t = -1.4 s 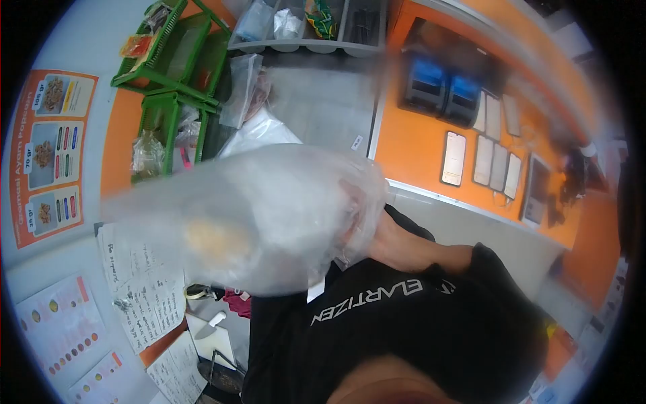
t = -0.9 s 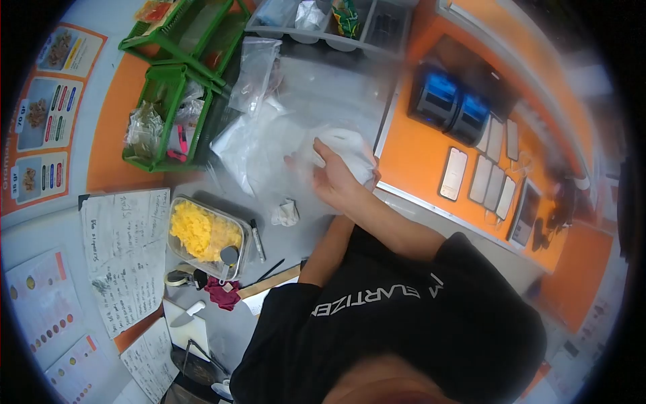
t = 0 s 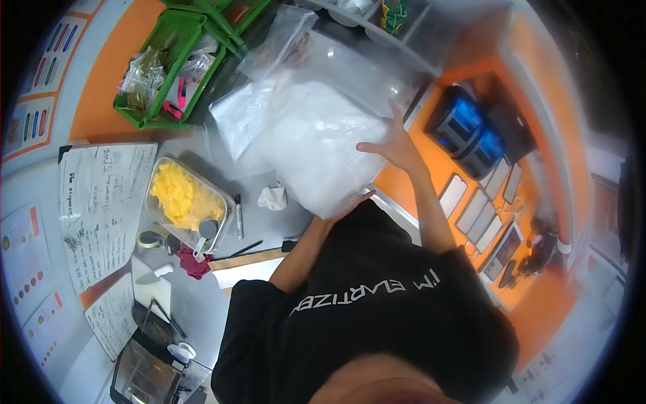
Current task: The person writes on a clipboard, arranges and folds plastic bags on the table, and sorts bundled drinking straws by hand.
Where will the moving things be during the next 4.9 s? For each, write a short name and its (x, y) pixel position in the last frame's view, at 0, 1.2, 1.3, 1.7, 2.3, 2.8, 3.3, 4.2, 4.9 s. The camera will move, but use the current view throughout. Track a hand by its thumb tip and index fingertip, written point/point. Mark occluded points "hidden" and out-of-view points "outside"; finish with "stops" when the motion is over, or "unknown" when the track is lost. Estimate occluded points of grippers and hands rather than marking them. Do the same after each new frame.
large pack of white plastic bags: (325, 149) (362, 84) (351, 84) (346, 85) (351, 75) (355, 75) (363, 81) (353, 83) (350, 78)
left hand: (345, 177)/(362, 167) (360, 154)/(348, 141) (361, 143)/(352, 136) (363, 136)/(359, 132) (366, 133)/(365, 134) (383, 154)/(359, 146) (372, 140)/(385, 121) (326, 97)/(299, 78) (275, 136)/(240, 106)
right hand: (364, 145)/(395, 105) (409, 89)/(407, 62) (392, 82)/(405, 61) (396, 87)/(419, 75) (401, 94)/(422, 84) (407, 104)/(409, 110) (393, 117)/(398, 114) (392, 87)/(393, 91) (309, 46)/(291, 13)

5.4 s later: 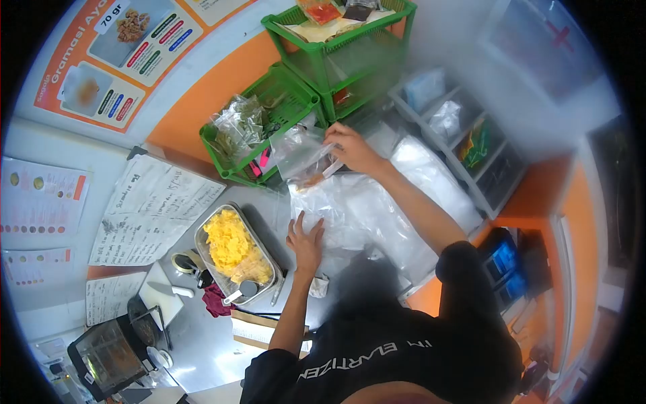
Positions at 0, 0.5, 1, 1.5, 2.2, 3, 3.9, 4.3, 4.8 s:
small pack of white plastic bags: (325, 214) (319, 217) (287, 244) (409, 202) (398, 181) (396, 194) (392, 210) stops
clear zip bag with brown contents: (306, 159) (311, 170) (309, 180) stops
green and yellow packet: (474, 143) (474, 143) (474, 143) (474, 143) (474, 143) (474, 143) (474, 147) (456, 153) (384, 262)
left hand: (325, 235)/(318, 218) (309, 221)/(297, 227) (294, 268)/(275, 248) (386, 263)/(373, 255) (370, 199)/(356, 187) (384, 228)/(373, 220) (355, 244)/(346, 236) (352, 259)/(351, 241) (365, 228)/(377, 219)
right hand: (330, 154)/(326, 144) (329, 187)/(355, 151) (393, 206)/(352, 231) (455, 199)/(471, 185) (433, 205)/(460, 198) (445, 162)/(450, 150) (469, 159)/(481, 153) (452, 181)/(461, 170) (407, 320)/(413, 274)

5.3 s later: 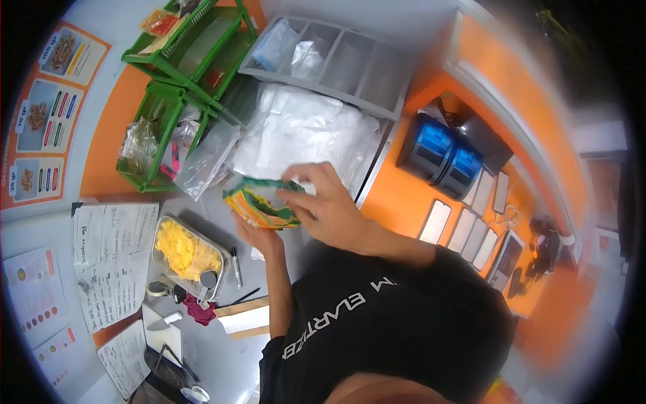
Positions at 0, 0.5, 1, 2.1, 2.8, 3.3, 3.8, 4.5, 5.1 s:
green and yellow packet: (264, 202) (281, 207) (338, 68) stops
bundle of wrapped black straws: hidden hidden hidden hidden (296, 173) (269, 304) (264, 328) (251, 330) (251, 330)
left hand: (240, 209)/(244, 196) (263, 205)/(272, 195) (286, 87)/(301, 91) (262, 299)/(259, 289) (251, 282)/(242, 266) (252, 324)/(252, 311) (249, 341)/(246, 327) (238, 344)/(234, 332) (237, 344)/(230, 334)
right hand: (298, 204)/(282, 193) (297, 211)/(295, 207) (349, 62)/(352, 56) (390, 83)/(378, 68) (273, 209)/(261, 182) (281, 348)/(275, 329) (245, 337)/(236, 325) (231, 340)/(227, 331) (226, 343)/(227, 338)

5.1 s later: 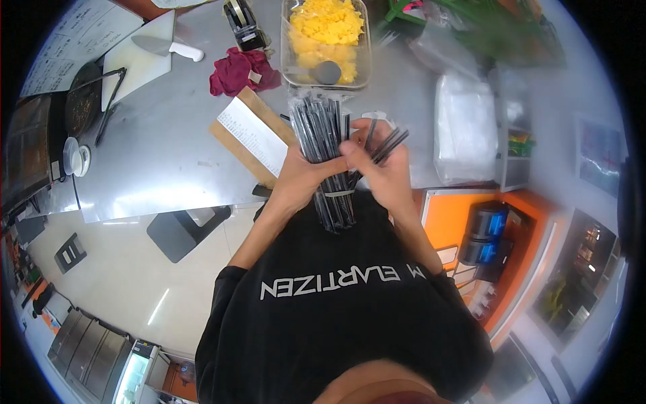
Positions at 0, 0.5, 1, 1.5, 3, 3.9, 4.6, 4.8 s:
bundle of wrapped black straws: (329, 162) (337, 164) (345, 166) (353, 165) stops
left hand: (351, 159)/(345, 140) (358, 162)/(352, 142) (365, 164)/(358, 140) (370, 164)/(363, 141) (366, 154)/(363, 139) (364, 158)/(359, 148) (363, 157)/(359, 138) (361, 158)/(357, 146)
right hand: (349, 143)/(351, 139) (353, 143)/(358, 136) (360, 141)/(363, 135) (378, 140)/(381, 124) (371, 144)/(373, 135) (375, 138)/(370, 130) (364, 140)/(366, 130) (371, 142)/(368, 133)

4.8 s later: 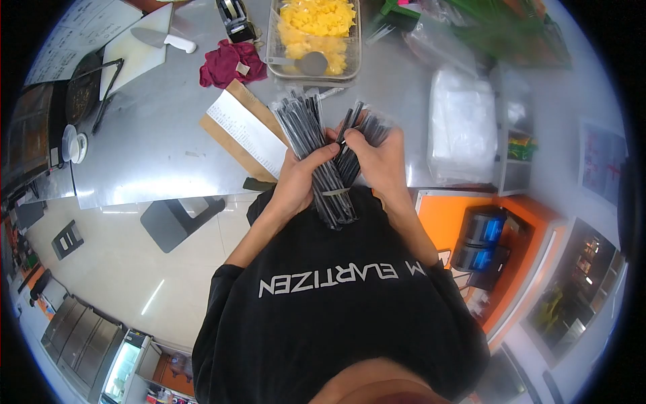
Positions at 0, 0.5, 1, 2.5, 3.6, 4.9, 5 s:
right hand: (346, 131)/(344, 122) (339, 128)/(340, 119) (337, 129)/(341, 121) (337, 131)/(345, 128) stops

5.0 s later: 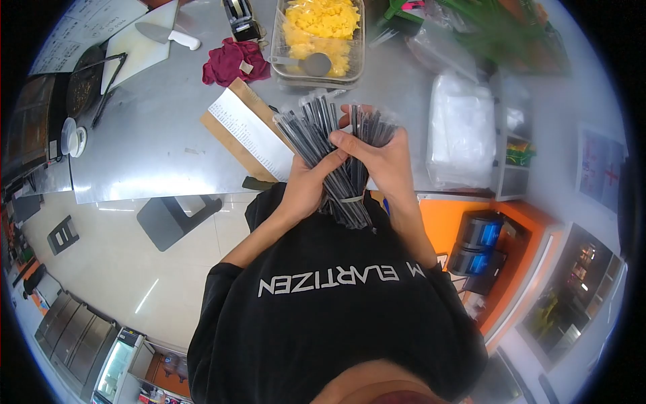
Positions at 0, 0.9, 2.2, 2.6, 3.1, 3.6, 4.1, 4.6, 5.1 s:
left hand: (342, 147)/(344, 137) (350, 160)/(347, 148) (355, 169)/(351, 147) (361, 169)/(356, 148) (359, 174)/(356, 157) (341, 155)/(347, 142) (343, 160)/(347, 146) (340, 152)/(344, 155) (339, 149)/(347, 144)
right hand: (339, 134)/(346, 116) (341, 148)/(348, 122) (335, 144)/(339, 128) (337, 144)/(340, 127) (335, 151)/(342, 129) (342, 144)/(348, 123) (335, 144)/(341, 128) (345, 141)/(349, 125) (338, 138)/(347, 111)

